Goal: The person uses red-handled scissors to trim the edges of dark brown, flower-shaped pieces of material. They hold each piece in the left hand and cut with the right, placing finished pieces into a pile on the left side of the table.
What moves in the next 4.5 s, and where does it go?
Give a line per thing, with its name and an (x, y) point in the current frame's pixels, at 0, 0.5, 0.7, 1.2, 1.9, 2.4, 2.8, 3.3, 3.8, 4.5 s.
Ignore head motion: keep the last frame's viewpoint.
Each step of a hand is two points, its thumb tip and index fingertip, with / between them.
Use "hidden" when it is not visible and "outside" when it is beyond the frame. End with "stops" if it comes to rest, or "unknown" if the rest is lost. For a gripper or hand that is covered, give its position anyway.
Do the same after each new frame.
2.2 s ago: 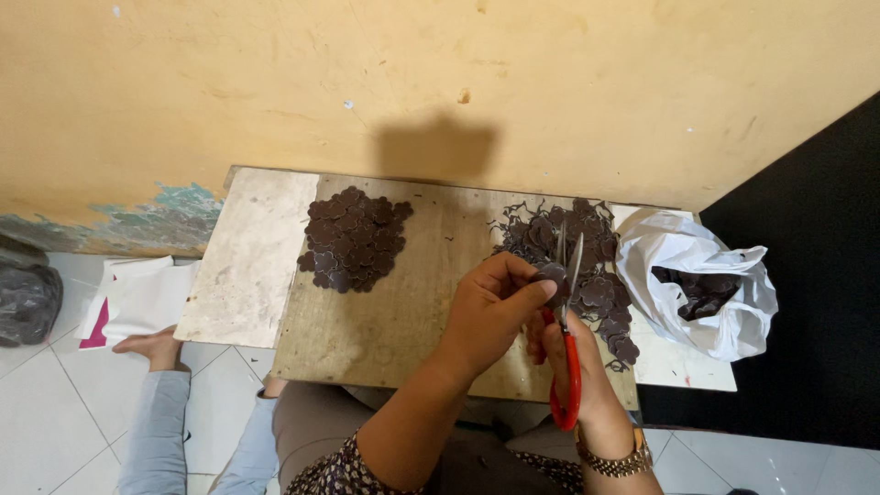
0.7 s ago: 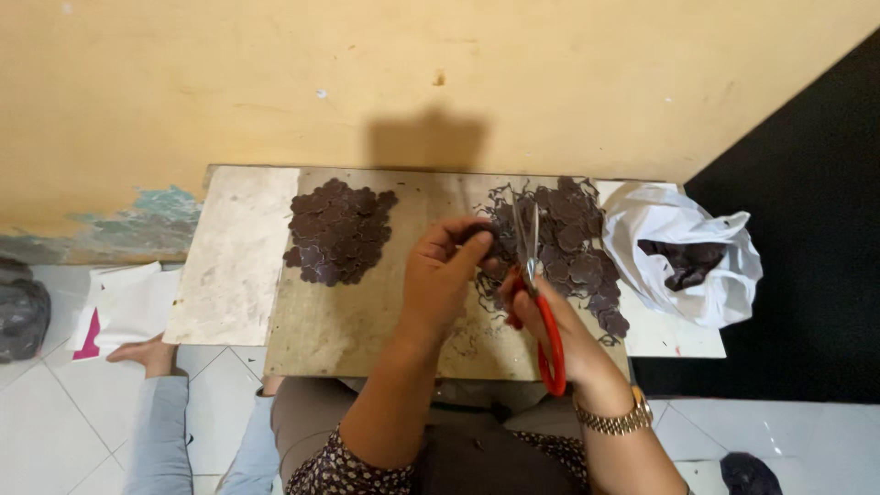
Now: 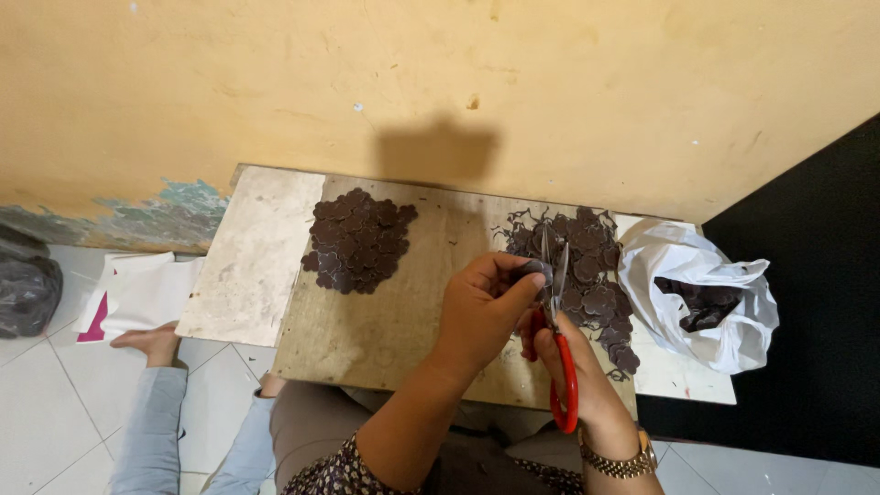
red-handled scissors: (553, 323) (552, 320) (553, 322) (556, 327) (560, 336) (564, 331) (567, 329) (568, 334) (563, 339) (560, 332)
left hand: (536, 280)/(532, 272) (537, 275)/(534, 270) (537, 280)/(534, 275) (535, 283)/(533, 275) (534, 286)/(532, 271) (553, 289)/(547, 274) (552, 283)/(553, 291) (551, 283)/(550, 289) (543, 277)/(540, 284) (542, 277)/(544, 287)
right hand: (537, 330)/(521, 330) (545, 324)/(512, 328) (548, 324)/(512, 334) (548, 330)/(521, 343) (543, 334)/(533, 350) (551, 326)/(537, 343) (559, 330)/(540, 341) (557, 330)/(542, 345) (546, 332)/(537, 345) (549, 332)/(529, 332)

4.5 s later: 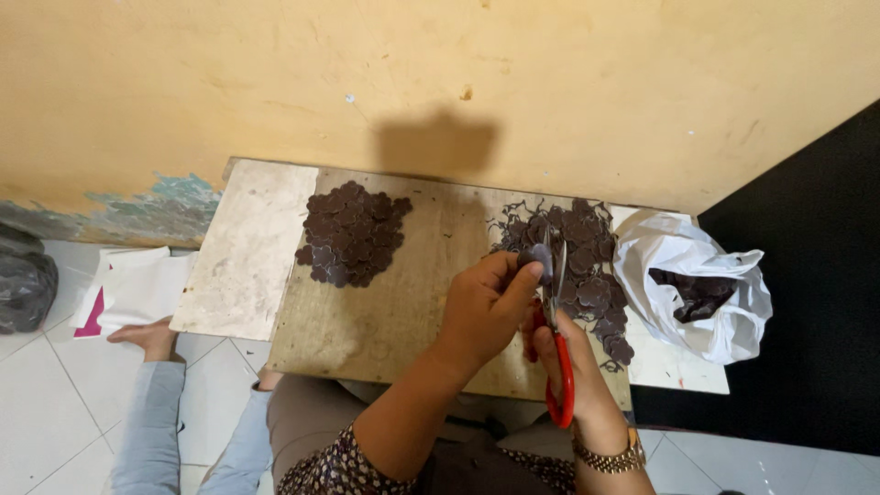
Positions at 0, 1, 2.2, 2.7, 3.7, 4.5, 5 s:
dark brown flower-shaped piece: (535, 263) (521, 274) (518, 276) (528, 293) (538, 301) (539, 303) (528, 296)
left hand: (534, 269)/(536, 279) (523, 281)/(513, 298) (522, 283)/(517, 281) (530, 293)/(527, 289) (542, 299)/(538, 295) (536, 296)/(527, 292) (528, 294)/(530, 289)
right hand: (541, 325)/(522, 325) (539, 346)/(525, 352) (523, 344)/(521, 348) (545, 357)/(510, 342) (552, 354)/(510, 336) (538, 339)/(514, 340) (533, 342)/(525, 353)

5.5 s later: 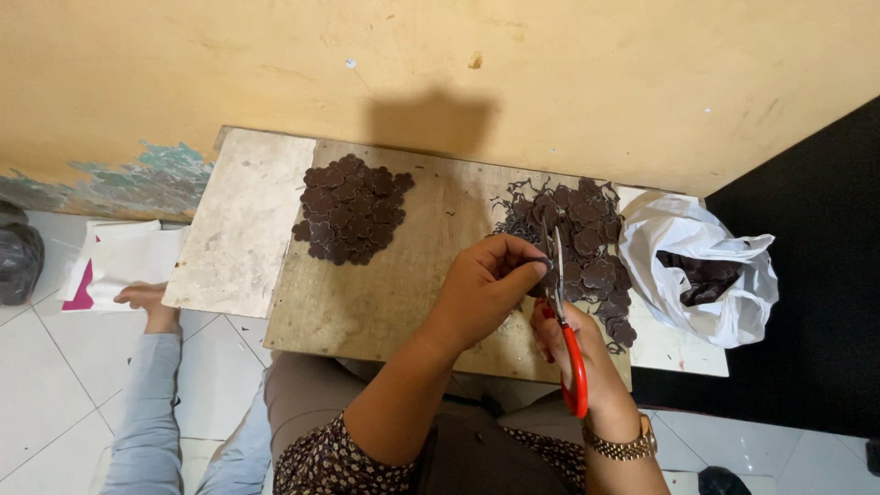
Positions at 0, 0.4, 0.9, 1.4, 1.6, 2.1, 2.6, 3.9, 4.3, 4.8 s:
left hand: (539, 268)/(539, 262) (537, 262)/(538, 250) (538, 262)/(540, 246) (541, 266)/(535, 235) (540, 266)/(531, 237) (540, 265)/(529, 236) (539, 265)/(524, 236) (538, 269)/(536, 256) (541, 267)/(540, 251) (540, 267)/(532, 254)

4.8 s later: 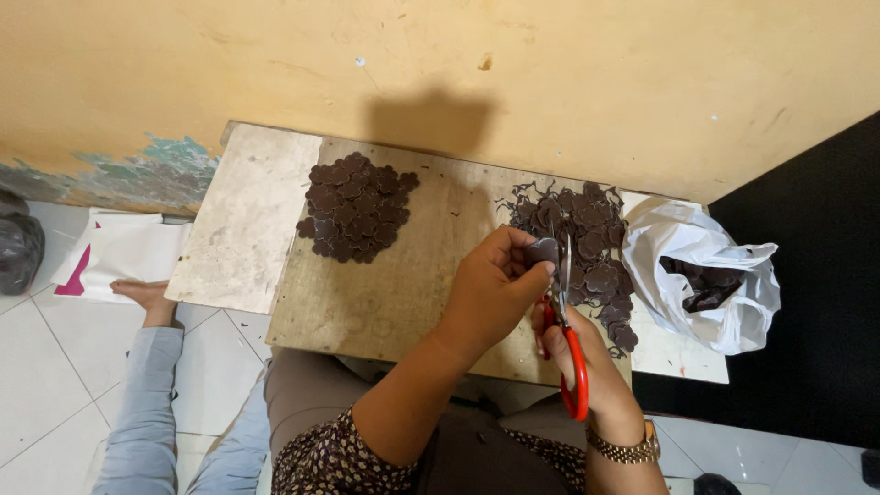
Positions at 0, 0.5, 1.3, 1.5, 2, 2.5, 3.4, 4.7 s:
dark brown flower-shaped piece: (542, 254) (546, 254) (547, 258) (548, 255) (544, 258) (542, 256) (561, 267) (554, 266)
left hand: (547, 268)/(539, 254) (552, 267)/(542, 251) (553, 271)/(545, 256) (553, 269)/(545, 254) (548, 273)/(541, 254) (546, 271)/(535, 243) (564, 275)/(554, 272) (558, 277)/(552, 272)
right hand: (548, 326)/(533, 329) (557, 324)/(538, 332) (558, 329)/(541, 330) (562, 327)/(543, 333) (547, 327)/(542, 331) (554, 324)/(548, 338) (577, 334)/(535, 326) (560, 333)/(544, 335)

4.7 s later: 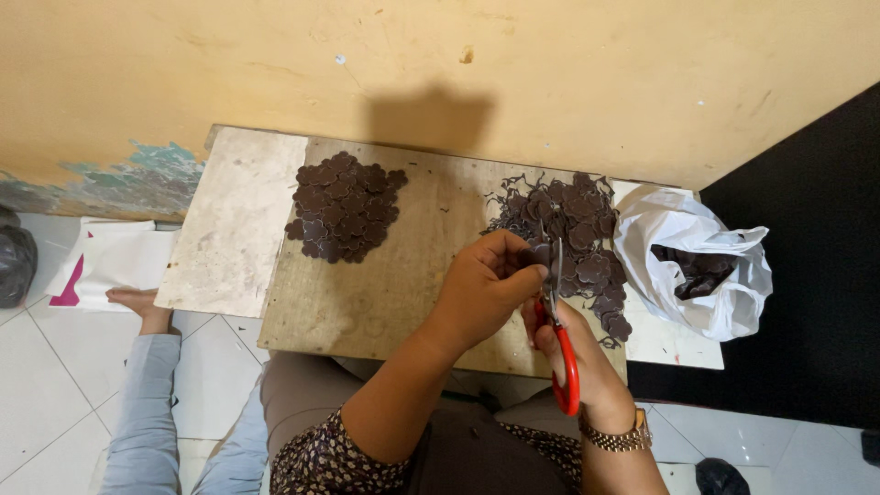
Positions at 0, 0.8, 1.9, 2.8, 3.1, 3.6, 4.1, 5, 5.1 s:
red-handled scissors: (555, 319) (561, 313) (562, 313) (557, 304) (555, 297) (556, 305) (551, 323) (555, 316) (555, 317)
dark brown flower-shaped piece: (536, 260) (543, 273) (549, 273) (534, 247) (527, 238) (524, 244) (539, 258) (546, 246) (544, 250)
left hand: (540, 270)/(535, 266) (545, 281)/(535, 280) (548, 274)/(542, 274) (540, 251)/(541, 249) (538, 245)/(535, 242) (532, 261)/(530, 246) (540, 271)/(538, 272) (544, 259)/(546, 256) (545, 266)/(546, 259)
right hand: (543, 327)/(530, 329) (560, 334)/(522, 326) (557, 321)/(532, 327) (548, 314)/(524, 313) (547, 299)/(517, 310) (538, 317)/(515, 320) (541, 336)/(515, 322) stops

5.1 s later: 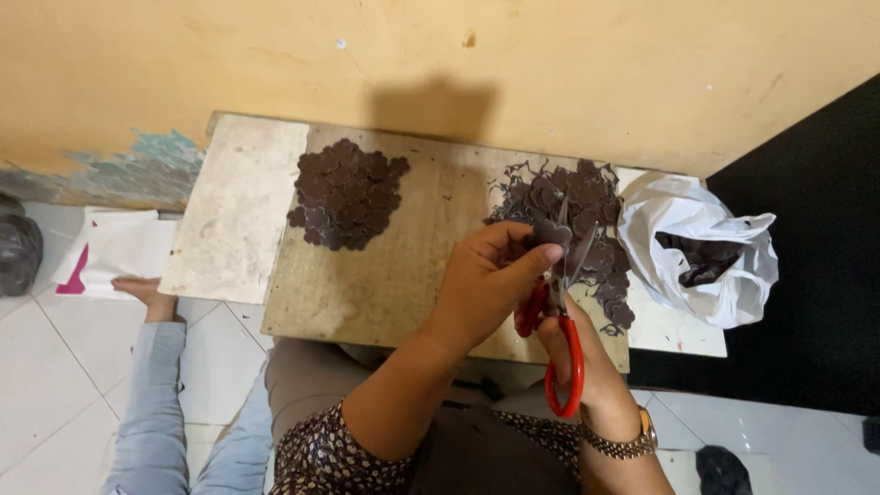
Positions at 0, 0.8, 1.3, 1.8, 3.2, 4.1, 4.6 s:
left hand: (552, 253)/(553, 246) (557, 257)/(555, 256) (548, 261)/(549, 258) (546, 258)/(545, 246) (536, 255)/(531, 221) stops
right hand: (553, 322)/(519, 309) (559, 317)/(522, 309) (562, 320)/(528, 324) (557, 321)/(537, 327) stops

